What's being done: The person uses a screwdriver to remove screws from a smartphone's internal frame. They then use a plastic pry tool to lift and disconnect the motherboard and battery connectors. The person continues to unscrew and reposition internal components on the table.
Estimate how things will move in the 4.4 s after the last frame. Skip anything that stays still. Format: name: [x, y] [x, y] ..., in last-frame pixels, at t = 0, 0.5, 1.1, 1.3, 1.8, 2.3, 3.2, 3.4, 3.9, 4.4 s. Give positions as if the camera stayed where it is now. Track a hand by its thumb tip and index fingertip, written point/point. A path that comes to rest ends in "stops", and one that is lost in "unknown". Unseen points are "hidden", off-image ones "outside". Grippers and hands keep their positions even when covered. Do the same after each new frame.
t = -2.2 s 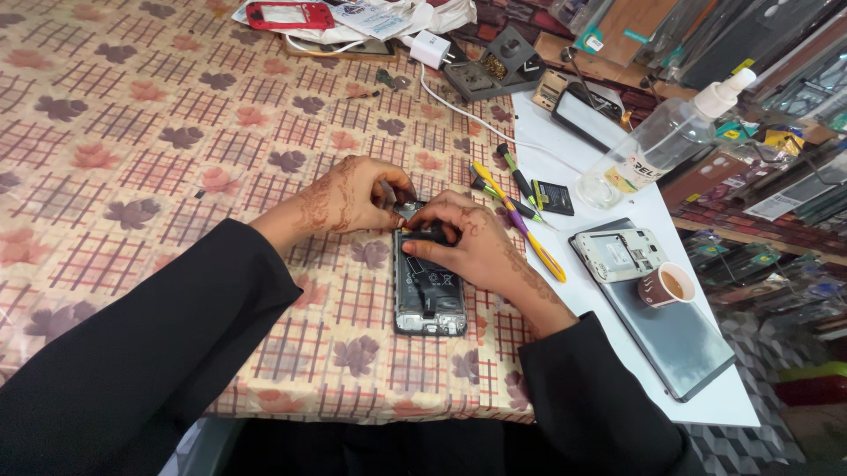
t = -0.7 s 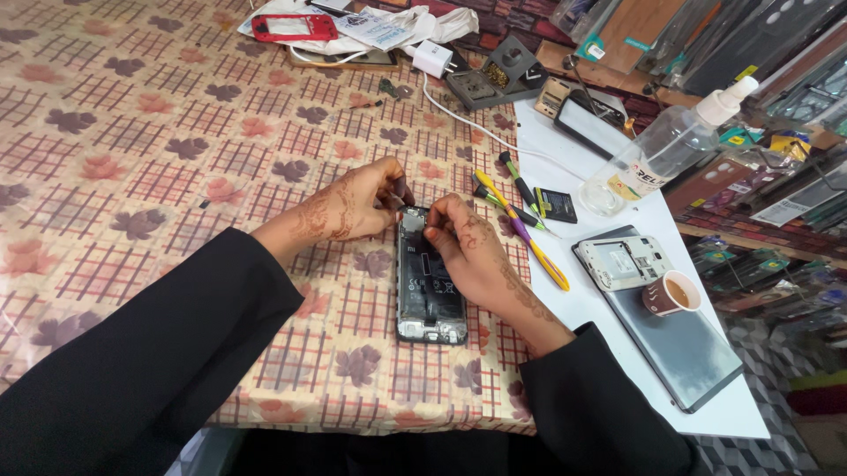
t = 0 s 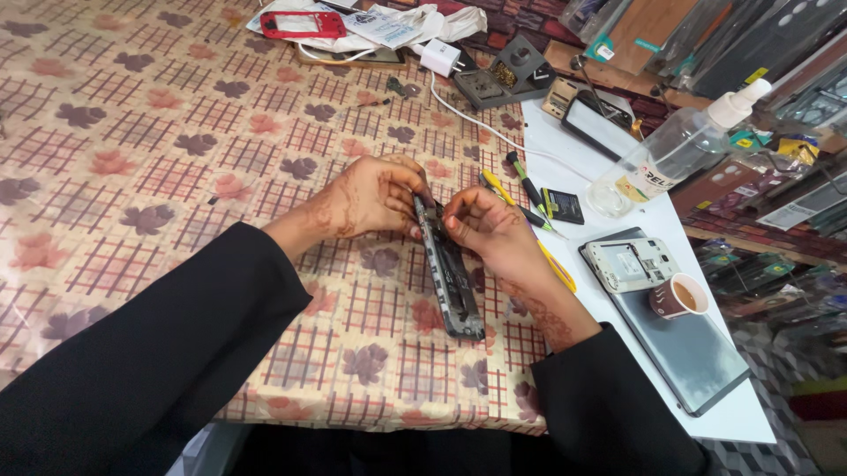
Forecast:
opened smartphone with exposed battery: [447, 267] [467, 254] [479, 250] stops
left hand: [415, 229]/[428, 199] [415, 208]/[425, 197] [431, 224]/[437, 212] [433, 228]/[438, 213] [433, 229]/[440, 215] [435, 232]/[444, 214] [433, 230]/[442, 213] [435, 230]/[442, 213] [434, 234]/[445, 216] [441, 240]/[445, 224]
right hand: [446, 221]/[452, 215] [455, 220]/[452, 212] [466, 234]/[460, 216] [472, 226]/[468, 212] [475, 226]/[475, 202] [478, 217]/[477, 200] [475, 223]/[477, 205] [475, 226]/[477, 208] [469, 233]/[476, 215] [468, 230]/[475, 218]

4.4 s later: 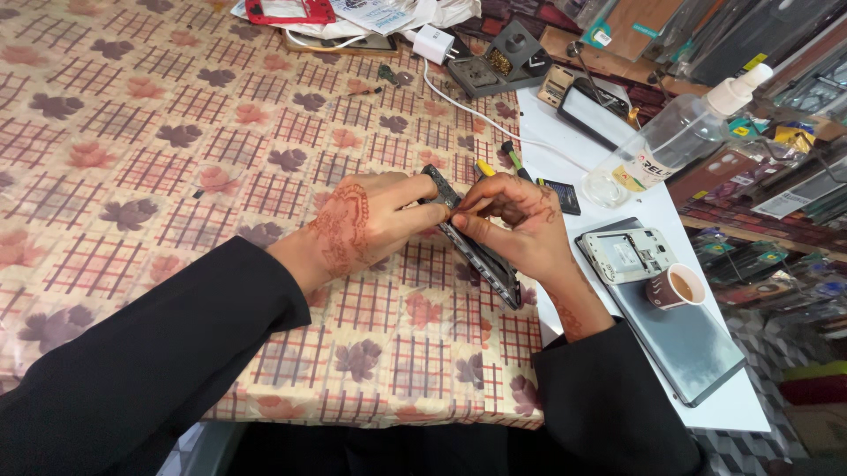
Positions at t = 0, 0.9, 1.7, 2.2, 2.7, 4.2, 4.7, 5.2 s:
opened smartphone with exposed battery: [474, 241] [473, 239] [466, 238] [465, 238] [470, 235] [444, 274] stops
yellow and purple pry tools: [487, 169] [487, 169] [487, 169] [487, 169] [487, 169] [487, 169] [527, 225] [532, 194]
left hand: [434, 232]/[437, 216] [433, 233]/[440, 213] [419, 226]/[443, 217] [414, 226]/[440, 220] [418, 234]/[429, 224] [369, 244]/[372, 208] [374, 216]/[372, 190] [364, 200]/[374, 188]
right hand: [461, 221]/[468, 209] [458, 221]/[464, 209] [468, 206]/[474, 182] [474, 194]/[478, 176] [454, 216]/[478, 151] [432, 232]/[466, 208] [506, 196]/[515, 188] [526, 178]/[523, 169]

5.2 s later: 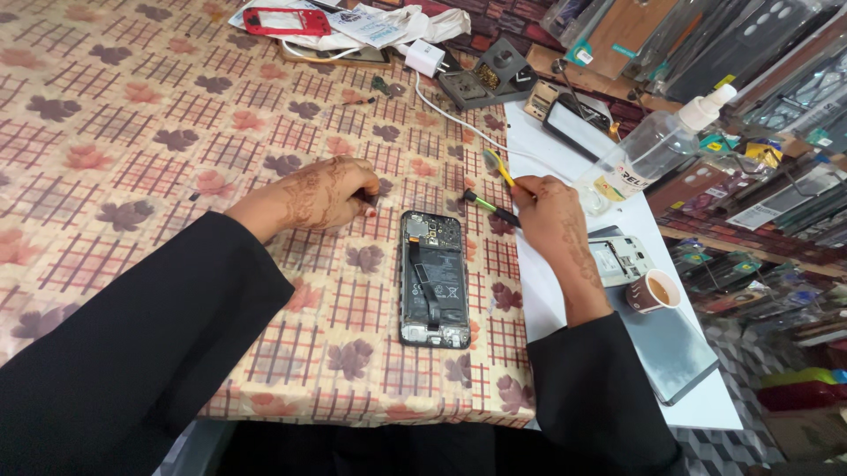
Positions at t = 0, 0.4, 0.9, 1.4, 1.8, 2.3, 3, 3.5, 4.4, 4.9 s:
green and black precision screwdriver: [492, 209] [491, 209] [517, 163] [440, 196] [429, 197] [430, 195] [493, 187] [472, 190] stops
yellow and purple pry tools: [521, 202] [546, 246] stops
left hand: [359, 207]/[369, 196] [364, 207]/[370, 195] [362, 203]/[372, 195] [365, 210]/[366, 193] [362, 208]/[365, 196] [360, 203]/[367, 196] [394, 262]/[398, 186] [391, 273]/[401, 193] stops
right hand: [516, 188]/[513, 180] [490, 217]/[505, 206] [509, 164]/[554, 136] [439, 205]/[463, 175] [433, 204]/[450, 181] [435, 203]/[452, 179] [489, 179]/[520, 165] [467, 187]/[494, 169] stops

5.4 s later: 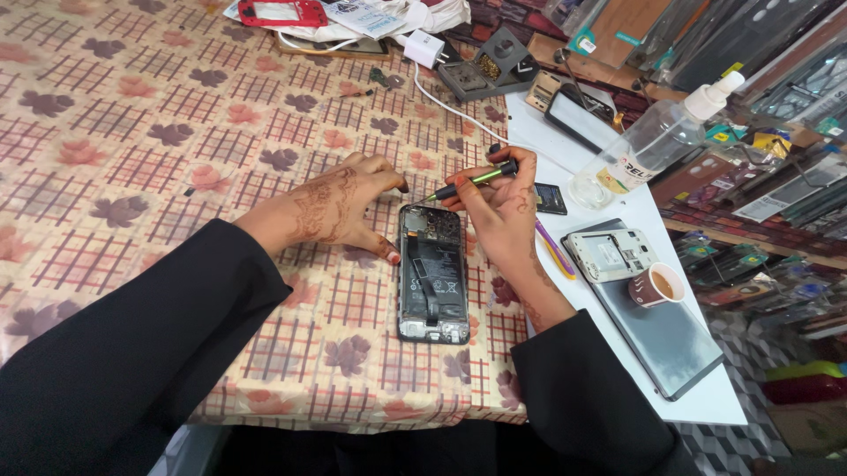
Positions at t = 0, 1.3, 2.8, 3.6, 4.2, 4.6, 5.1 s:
opened smartphone with exposed battery: [431, 274] [435, 275] [433, 276] [426, 276] [434, 301] [458, 302] [459, 281]
green and black precision screwdriver: [468, 182] [437, 167] [433, 169] [422, 169] [424, 199] [440, 198] [456, 167]
left hand: [389, 266]/[400, 187] [392, 265]/[405, 198] [391, 264]/[383, 217] [363, 207]/[367, 189] [409, 290]/[411, 226] [431, 290]/[434, 219] [434, 270]/[429, 206]
right hand: [464, 179]/[492, 159] [433, 177]/[468, 128] [421, 188]/[467, 148] [415, 182]/[449, 155] [416, 211]/[444, 180] [440, 203]/[448, 183] [445, 189]/[477, 130]

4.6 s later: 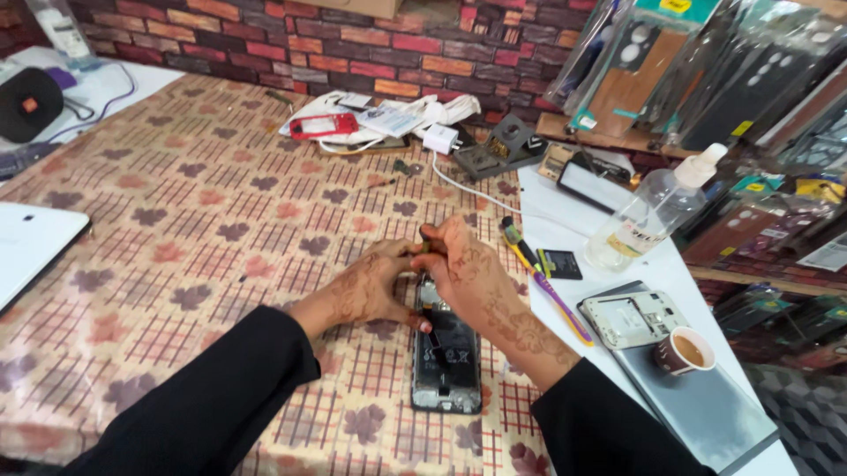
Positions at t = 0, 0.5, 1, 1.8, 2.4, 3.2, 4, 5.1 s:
opened smartphone with exposed battery: [446, 344] [446, 324] [432, 316] stops
green and black precision screwdriver: [423, 249] [440, 219] [416, 221] [411, 219] [414, 211] [407, 228] [422, 229] [518, 254]
left hand: [423, 333]/[425, 265] [424, 314]/[420, 253] [407, 305]/[403, 242] [405, 301]/[401, 238] [367, 250]/[381, 227] [340, 245]/[354, 225] [337, 211]/[349, 198] [415, 310]/[431, 268]
right hand: [424, 253]/[430, 235] [431, 239]/[457, 185] [406, 243]/[429, 186] [399, 235]/[419, 190] [406, 232]/[429, 184] [399, 238]/[426, 212] [412, 237]/[442, 208] [507, 257]/[544, 234]

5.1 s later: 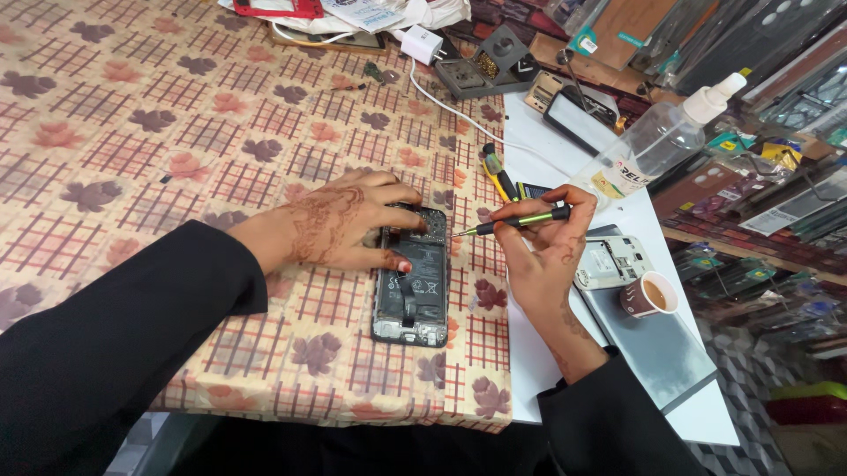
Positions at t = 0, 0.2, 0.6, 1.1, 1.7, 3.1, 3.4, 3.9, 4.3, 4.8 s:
left hand: [400, 273]/[420, 229] [399, 274]/[417, 229] [400, 274]/[417, 230] [400, 275]/[418, 228] [400, 275]/[417, 229] [400, 277]/[416, 230] [401, 276]/[417, 230] [398, 273]/[418, 230] [404, 274]/[437, 240] [402, 274]/[434, 243]

